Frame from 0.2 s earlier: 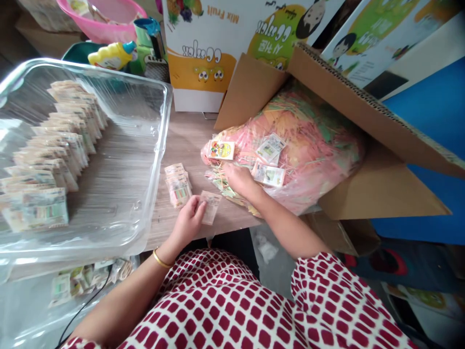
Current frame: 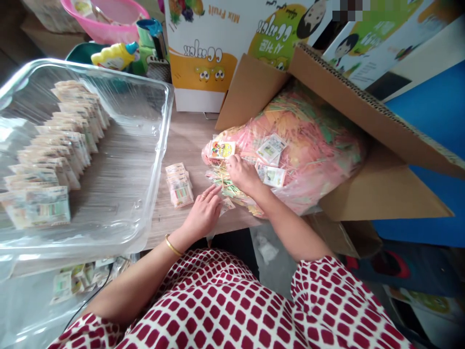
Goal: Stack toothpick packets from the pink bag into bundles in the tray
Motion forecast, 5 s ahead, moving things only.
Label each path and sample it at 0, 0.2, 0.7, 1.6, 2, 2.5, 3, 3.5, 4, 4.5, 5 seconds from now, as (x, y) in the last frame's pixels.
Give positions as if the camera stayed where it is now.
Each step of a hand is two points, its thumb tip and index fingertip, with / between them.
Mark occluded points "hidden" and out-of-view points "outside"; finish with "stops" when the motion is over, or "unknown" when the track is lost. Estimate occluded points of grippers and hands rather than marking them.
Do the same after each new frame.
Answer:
small clear printed packet: (222, 204) (221, 201) (211, 201) (203, 185) (212, 183) (216, 171) (223, 173) (225, 174) (229, 175) (232, 172) (230, 171)
bunch of thin colored sticks: (227, 170) (229, 167) (223, 172) (236, 157) (249, 146) (230, 162) (241, 157) (255, 152) (241, 164) (234, 170) hidden
left hand: (221, 205)/(223, 206) (218, 199)/(221, 199) (211, 195)/(214, 192) (202, 184)/(204, 188) (209, 183)/(211, 186) (217, 174)/(214, 177) (218, 175)/(220, 175) (222, 178)/(224, 177) (224, 175)/(225, 176) (226, 172)/(227, 171) (231, 178)/(233, 172)
right hand: (230, 165)/(229, 163) (232, 165)/(231, 162) (233, 173)/(228, 173) (234, 156)/(232, 157) (243, 142)/(246, 154) (229, 167)/(227, 164) unknown

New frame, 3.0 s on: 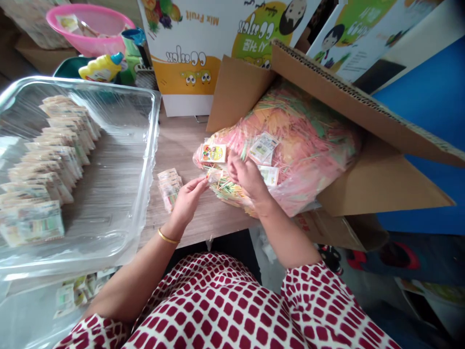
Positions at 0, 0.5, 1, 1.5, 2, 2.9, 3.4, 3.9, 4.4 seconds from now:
small clear printed packet: (214, 176) (216, 177) (219, 178) (223, 175) (220, 174) (207, 183) (176, 196) (173, 199) (173, 199)
small clear printed packet: hidden hidden hidden hidden hidden hidden (265, 144) (264, 145) (251, 169)
bunch of thin colored sticks: (230, 160) (242, 154) (231, 167) (225, 173) hidden hidden hidden hidden hidden
left hand: (209, 179)/(212, 178) (213, 181)/(216, 180) (215, 179)/(217, 179) (216, 175)/(219, 174) (222, 181)/(225, 175) (192, 208)/(190, 197) (191, 224)/(191, 205) (193, 223)/(197, 206) (203, 210)/(202, 193)

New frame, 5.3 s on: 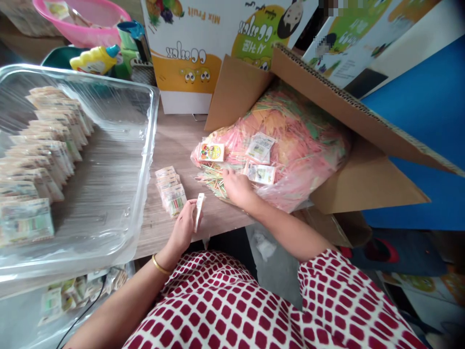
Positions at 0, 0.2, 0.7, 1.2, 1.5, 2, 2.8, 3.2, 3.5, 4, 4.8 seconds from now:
small clear printed packet: (198, 211) (206, 209) (207, 199) (204, 186) (203, 185) (209, 175) (188, 171) (200, 171) (207, 169) (212, 169) (221, 171)
bunch of thin colored sticks: hidden hidden (224, 173) (225, 160) (221, 161) (222, 167) (223, 164) (223, 163) (229, 152) (222, 157) (232, 160)
left hand: (199, 201)/(204, 207) (204, 204)/(202, 196) (207, 197)/(206, 198) (201, 188)/(202, 187) (203, 186)/(202, 187) (209, 175)/(209, 176) (188, 173)/(190, 177) (201, 174)/(202, 176) (207, 175)/(206, 176) (208, 175)/(210, 175) (213, 179)/(214, 177)
right hand: (230, 179)/(225, 175) (225, 175)/(223, 173) (228, 169)/(226, 168) (219, 164)/(214, 157) (221, 156)/(221, 159) (220, 159)/(222, 164) unknown

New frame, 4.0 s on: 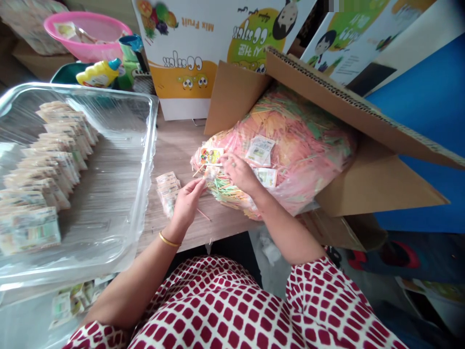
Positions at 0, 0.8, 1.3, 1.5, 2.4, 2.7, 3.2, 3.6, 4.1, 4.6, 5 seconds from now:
small clear printed packet: (209, 174) (217, 177) (222, 178) (222, 178) (223, 178) (223, 178) (218, 179) (218, 183) (220, 180) stops
bunch of thin colored sticks: (220, 162) (229, 165) (227, 171) (227, 172) (229, 171) (226, 175) hidden hidden hidden hidden hidden
left hand: (206, 181)/(209, 180) (211, 184)/(213, 181) (214, 183)/(216, 182) (213, 184)/(216, 183) (214, 185)/(217, 184) (214, 184)/(218, 183) (214, 181)/(218, 180) (215, 180)/(217, 178) (217, 181)/(222, 176) (224, 186)/(227, 177) (227, 187)/(228, 183)
right hand: (221, 159)/(218, 163) (229, 149)/(218, 168) (234, 149)/(224, 161) (233, 149)/(226, 162) (236, 149)/(230, 163) (233, 151)/(227, 165) (221, 158)/(210, 169) (224, 156)/(214, 157) (227, 155)/(220, 161) (224, 165)/(215, 168) (221, 168)/(213, 173)

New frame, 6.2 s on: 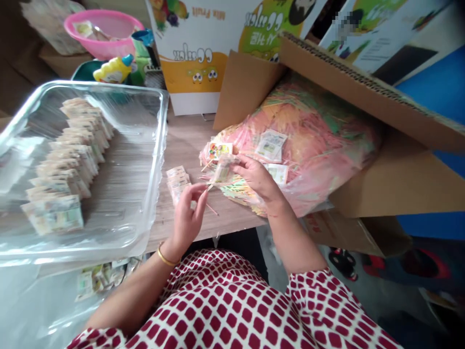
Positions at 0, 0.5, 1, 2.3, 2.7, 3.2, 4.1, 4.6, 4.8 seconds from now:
small clear printed packet: (224, 171) (176, 194) (173, 193) (172, 200) stops
bunch of thin colored sticks: hidden hidden hidden (205, 180) (220, 181) (239, 148) (224, 179) (219, 167) (216, 169)
left hand: (206, 198)/(207, 190) (196, 223)/(198, 209) (194, 221)/(198, 208) (213, 210)/(211, 212) (216, 208)/(212, 210) (213, 206)/(213, 209) (222, 184)/(220, 184) (216, 196)/(221, 189) (215, 197)/(219, 191)
right hand: (225, 168)/(219, 162) (196, 176)/(192, 175) (210, 167)/(209, 164) (211, 181)/(209, 177) (216, 166)/(219, 166) (234, 148)/(229, 146) (223, 175)/(224, 181) (225, 170)/(221, 168) (222, 173)/(219, 170)

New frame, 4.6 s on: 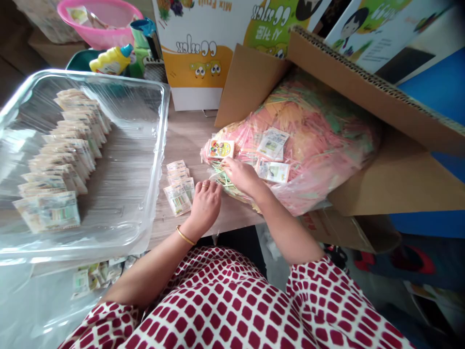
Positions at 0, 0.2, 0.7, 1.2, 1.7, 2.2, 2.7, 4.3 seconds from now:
bunch of thin colored sticks: (222, 165) (218, 167) (228, 161) (245, 154) (224, 164) hidden hidden hidden
left hand: (218, 194)/(223, 187) (217, 195)/(221, 189) (203, 158)/(199, 158) (198, 161)/(195, 160) (216, 169)/(217, 171) (226, 179)/(226, 169) (211, 178)/(211, 180) (235, 184)/(234, 186)
right hand: (227, 168)/(223, 166) (225, 171)/(221, 168) (228, 169)/(232, 153) (243, 151)/(239, 155) (224, 160)/(222, 167) unknown

